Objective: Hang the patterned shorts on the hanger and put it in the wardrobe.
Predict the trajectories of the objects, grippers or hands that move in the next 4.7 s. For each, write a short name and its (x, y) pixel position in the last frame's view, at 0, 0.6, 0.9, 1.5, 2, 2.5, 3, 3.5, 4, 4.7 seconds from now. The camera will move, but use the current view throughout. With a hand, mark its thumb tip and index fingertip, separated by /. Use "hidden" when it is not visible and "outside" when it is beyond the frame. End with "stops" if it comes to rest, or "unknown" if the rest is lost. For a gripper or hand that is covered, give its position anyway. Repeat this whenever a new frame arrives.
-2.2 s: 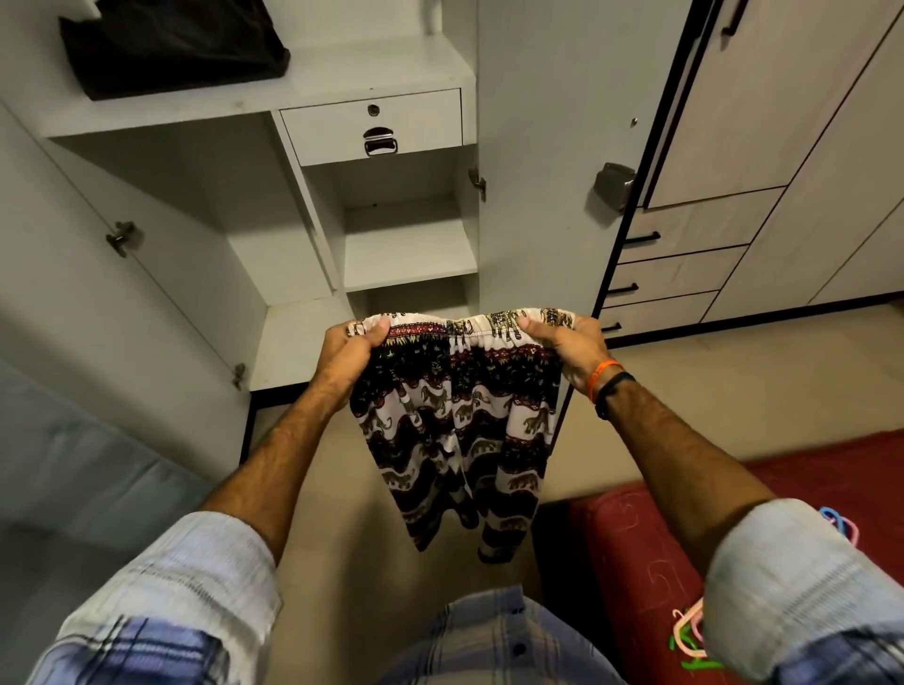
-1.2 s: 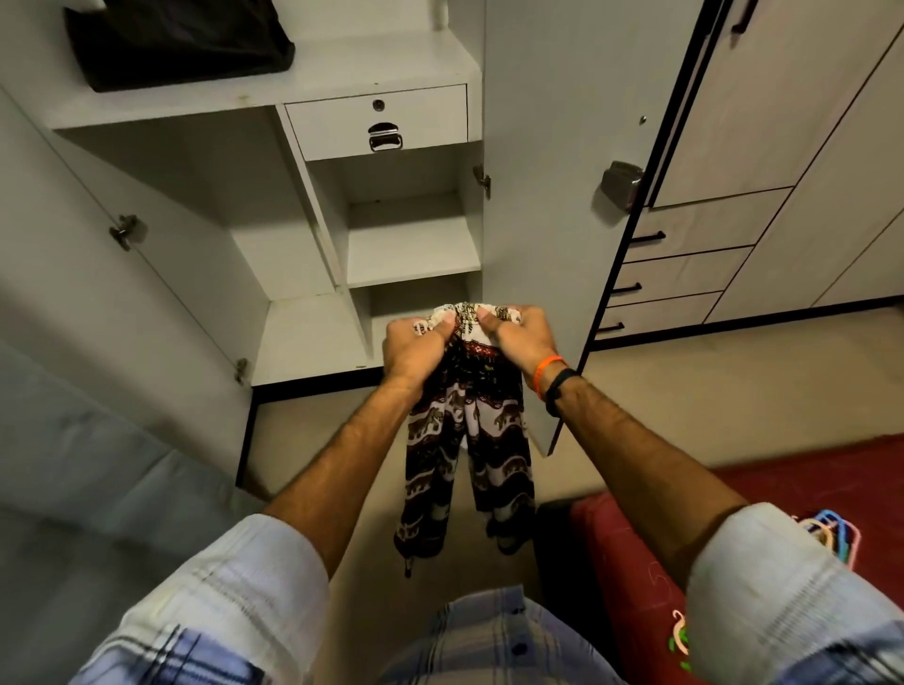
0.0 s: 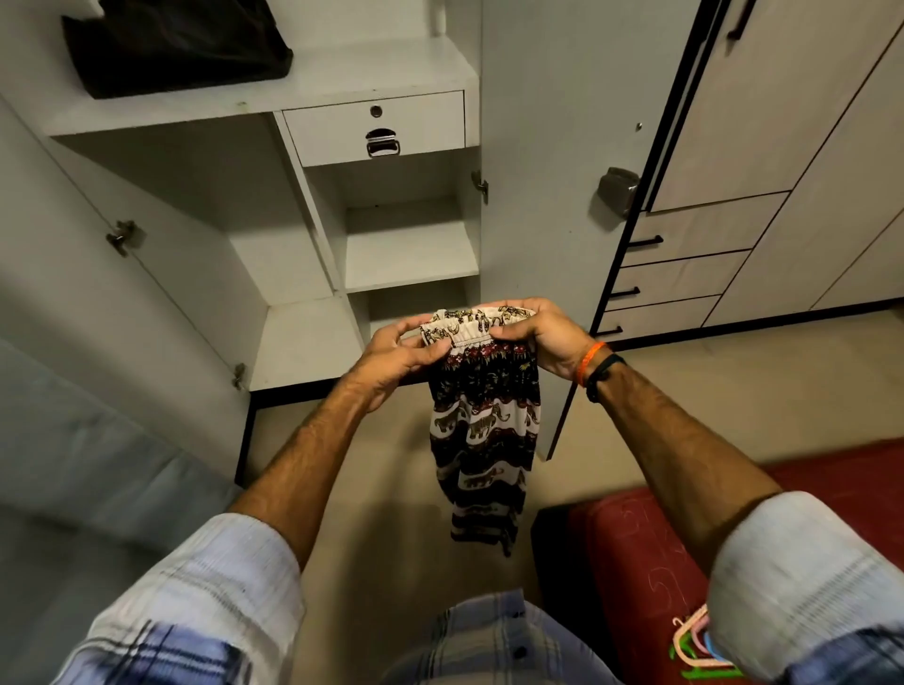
elephant-patterned shorts: (484, 421) (450, 445) (446, 438) (452, 426) (470, 441) (556, 500) (684, 582) (685, 588) (678, 586) (663, 590)
peach plastic hanger: (684, 633) (684, 633) (684, 633) (684, 633) (684, 633) (684, 633) (684, 633) (684, 633) (872, 615) (890, 604)
left hand: (448, 351)/(435, 325) (453, 354)/(427, 335) (441, 360)/(420, 339) (452, 379)/(435, 367) (482, 366)/(475, 374) (620, 455)/(613, 459) (753, 564)/(695, 543) (748, 582)/(735, 577) (743, 585)/(730, 573) (754, 577)/(693, 560)
right hand: (493, 337)/(475, 314) (481, 345)/(487, 324) (481, 344)/(479, 329) (448, 344)/(446, 335) (472, 345)/(479, 329) (647, 464)/(653, 451) (816, 648)/(818, 640) (773, 649)/(782, 662) (769, 636)/(789, 661) (800, 639)/(795, 626)

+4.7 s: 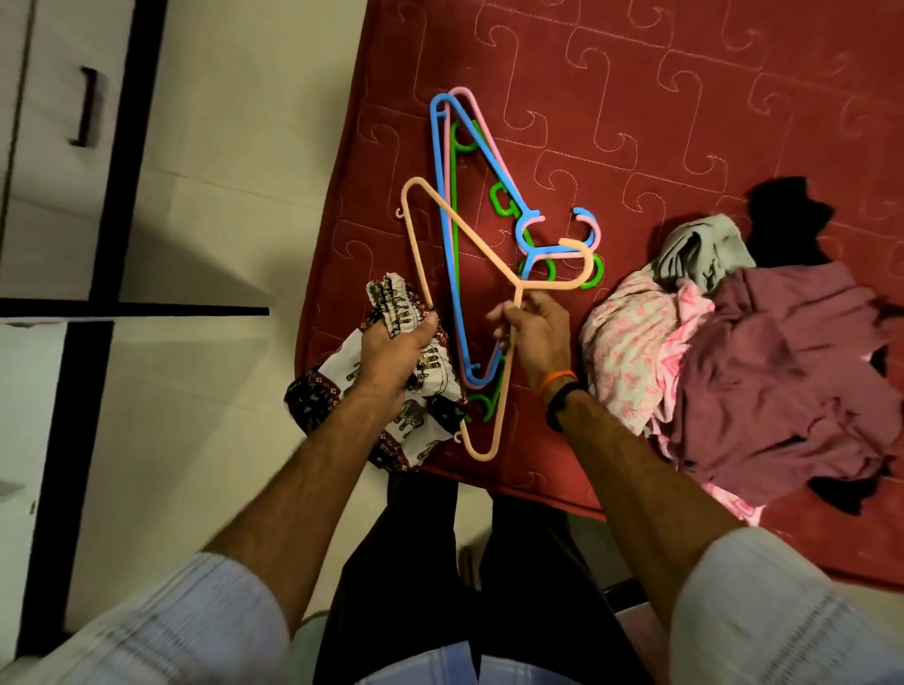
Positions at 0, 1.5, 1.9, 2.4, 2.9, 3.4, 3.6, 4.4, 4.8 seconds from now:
elephant-patterned shorts: (407, 410) outside outside outside outside outside outside outside outside
left hand: (435, 309)/(404, 316) outside unknown

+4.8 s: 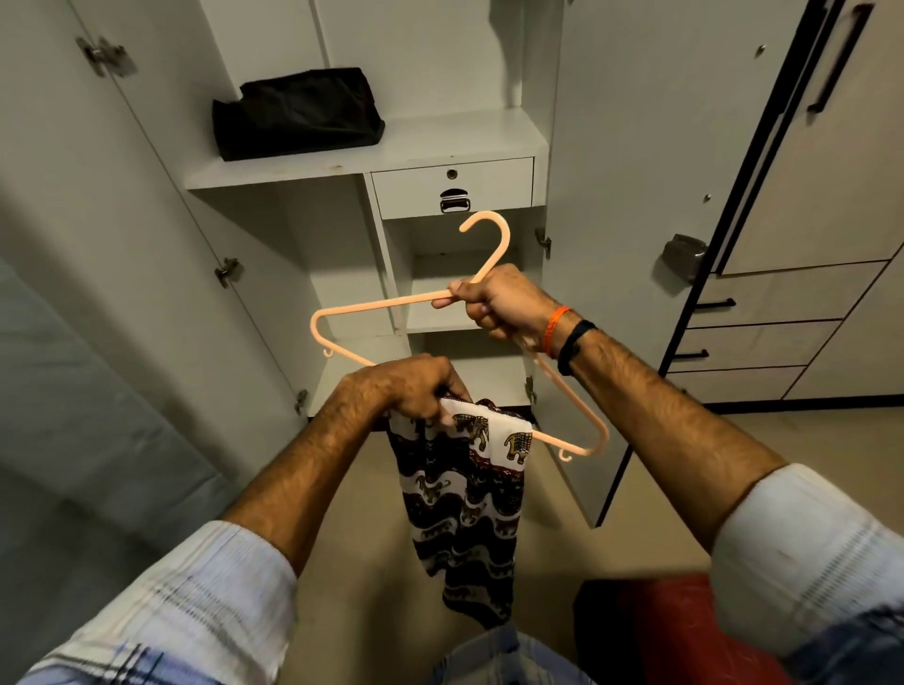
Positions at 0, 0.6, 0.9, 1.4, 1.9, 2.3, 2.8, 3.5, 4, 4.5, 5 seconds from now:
elephant-patterned shorts: (466, 491) (474, 486) (453, 464) (449, 503) (471, 459) (471, 477) (471, 480) (462, 483) (460, 477) (488, 496) (493, 485)
peach plastic hanger: (459, 292) (458, 298) (449, 305) (445, 314) (436, 305) (452, 310) (445, 310) (450, 312) (443, 309) (453, 316) (460, 303)
left hand: (451, 423)/(468, 408) (456, 392)/(450, 378) (453, 353)/(457, 345) (484, 428)/(479, 429) (457, 332)/(452, 342) (485, 387)/(458, 394) (439, 387)/(435, 378) (488, 419)/(487, 400) (501, 369)/(496, 372) (505, 408)/(481, 413) (451, 410)/(441, 386)
right hand: (456, 281)/(441, 303) (456, 287)/(441, 309) (449, 294)/(438, 315) (444, 302)/(432, 327) (433, 298)/(417, 319) (448, 297)/(436, 321) (441, 291)/(438, 319) (442, 296)/(438, 321) (435, 294)/(431, 323) (444, 300)/(438, 328) (455, 288)/(449, 314)

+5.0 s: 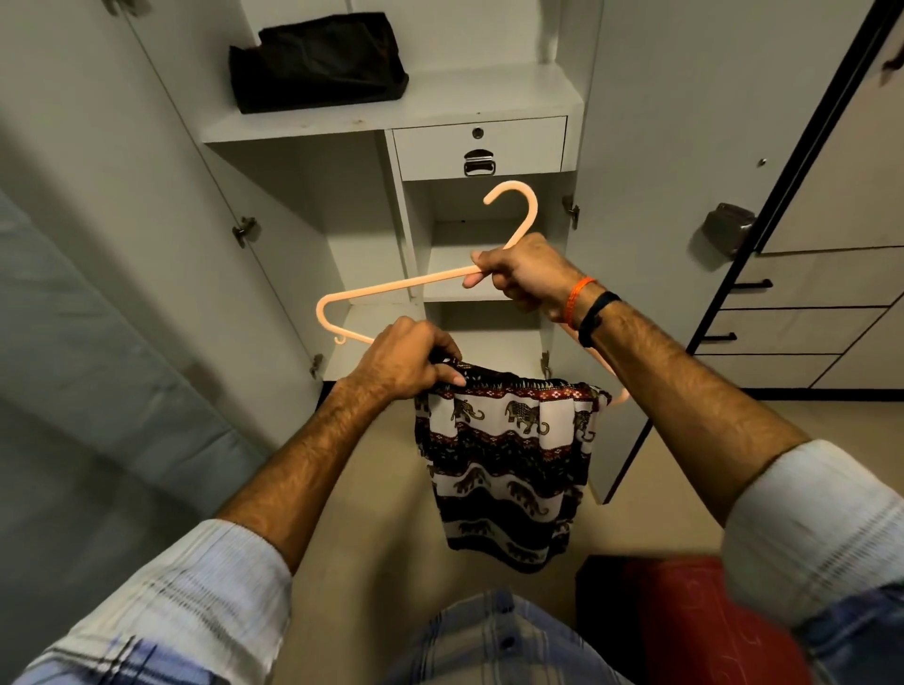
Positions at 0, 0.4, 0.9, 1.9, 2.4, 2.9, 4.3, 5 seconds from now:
elephant-patterned shorts: (506, 459) (496, 426) (492, 467) (492, 460) (499, 455) (475, 433) (499, 442) (492, 432)
left hand: (466, 380)/(457, 356) (448, 318)/(449, 311) (519, 398)/(516, 383) (507, 366)/(480, 379) (451, 371)/(451, 358) (460, 340)/(459, 332) (438, 353)/(413, 345) (409, 342)/(406, 350)
right hand: (477, 252)/(470, 280) (474, 258)/(468, 286) (472, 258)/(466, 287) (469, 269)/(462, 295) (467, 264)/(460, 292) (471, 262)/(463, 291) (476, 247)/(467, 275) (472, 252)/(467, 279)

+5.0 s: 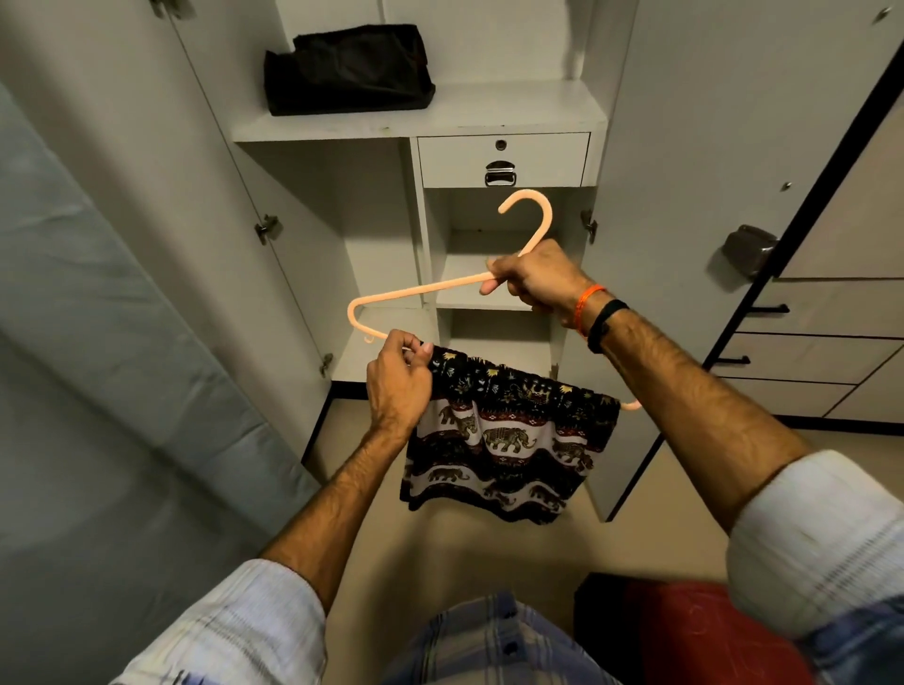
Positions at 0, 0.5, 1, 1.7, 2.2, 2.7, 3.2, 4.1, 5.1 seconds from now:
elephant-patterned shorts: (503, 438) (487, 459) (497, 435) (491, 451) (497, 445) (509, 445) (490, 444) (499, 453) (496, 430)
peach plastic hanger: (497, 274) (500, 285) (499, 286) (488, 281) (490, 288) (500, 284) (500, 290) (491, 291) (483, 271)
left hand: (426, 344)/(422, 352) (426, 330)/(410, 326) (420, 341)/(420, 333) (549, 385)/(545, 381) (545, 381)/(527, 378) (448, 370)/(445, 363) (456, 349)/(459, 333) (523, 380)/(496, 384) (451, 285)/(437, 266)
right hand: (493, 259)/(487, 284) (496, 271)/(487, 296) (494, 272)/(486, 298) (483, 267)/(476, 292) (486, 272)/(479, 298) (494, 271)/(489, 296) (493, 277)/(487, 304) (485, 277)/(479, 304) (478, 258)/(475, 283)

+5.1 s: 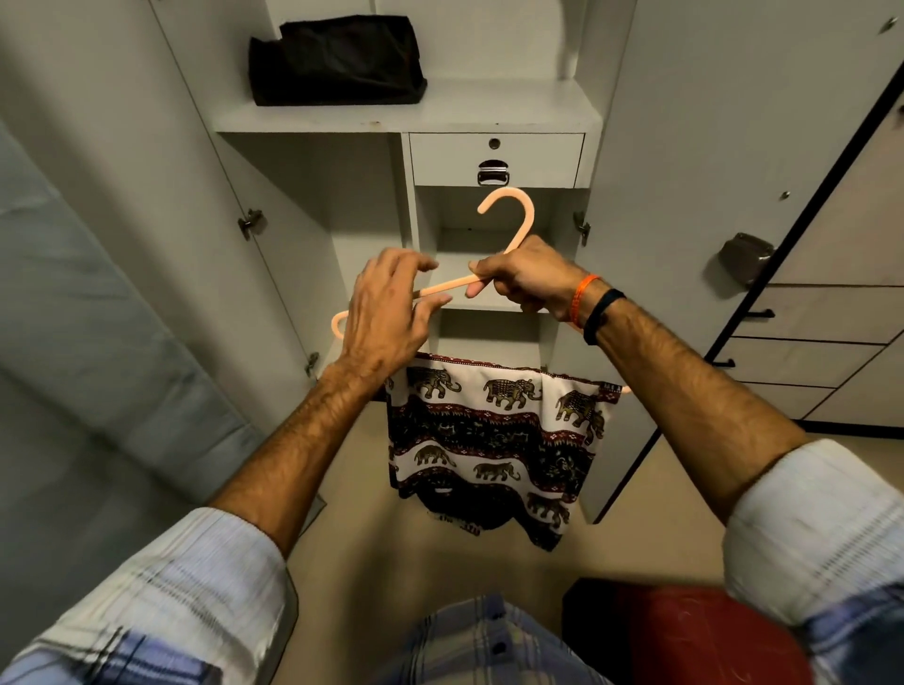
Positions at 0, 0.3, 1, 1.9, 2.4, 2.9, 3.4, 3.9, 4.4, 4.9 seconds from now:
elephant-patterned shorts: (492, 442) (480, 414) (471, 368) (495, 404) (490, 388) (489, 380) (459, 326) (443, 209) (470, 13) outside
peach plastic hanger: (480, 277) (472, 253) (480, 183) (495, 200) (491, 191) (491, 185) (457, 131) outside outside outside
left hand: (446, 290)/(432, 270) (437, 257)/(440, 264) (457, 279)/(453, 263) (467, 316)/(465, 310) (470, 300)/(464, 281) (480, 268)/(466, 258) (420, 138)/(424, 151) (401, 22)/(387, 4) outside outside
right hand: (475, 263)/(472, 289) (462, 234)/(466, 264) (480, 177)/(478, 204) (489, 201)/(494, 217) (482, 192)/(487, 208) (486, 190)/(490, 204) (455, 132)/(467, 155) (467, 2)/(470, 15) outside outside

